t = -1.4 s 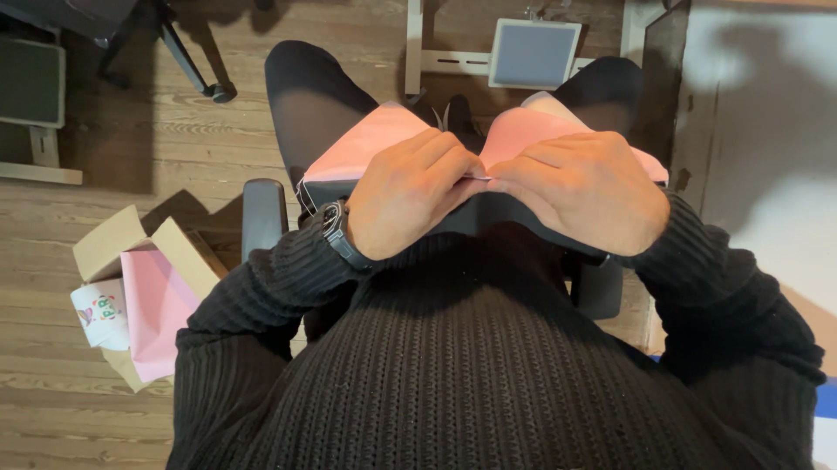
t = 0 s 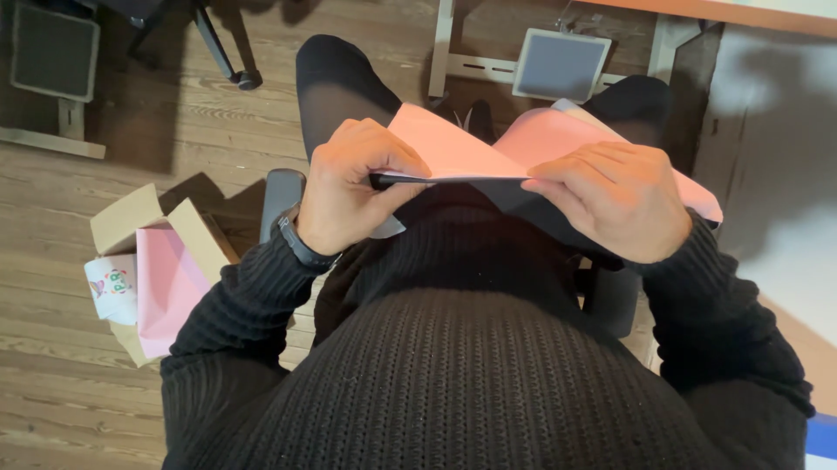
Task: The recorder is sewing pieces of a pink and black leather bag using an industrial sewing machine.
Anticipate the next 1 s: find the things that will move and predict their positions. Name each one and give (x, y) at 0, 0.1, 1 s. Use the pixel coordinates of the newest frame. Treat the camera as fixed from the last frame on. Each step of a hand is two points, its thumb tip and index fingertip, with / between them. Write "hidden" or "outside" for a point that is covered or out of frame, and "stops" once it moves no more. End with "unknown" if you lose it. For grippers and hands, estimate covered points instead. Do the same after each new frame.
left hand: (427, 185)/(414, 173) (423, 183)/(418, 170) (461, 198)/(454, 160)
right hand: (533, 191)/(549, 179) (536, 192)/(554, 180) (494, 193)/(496, 173)

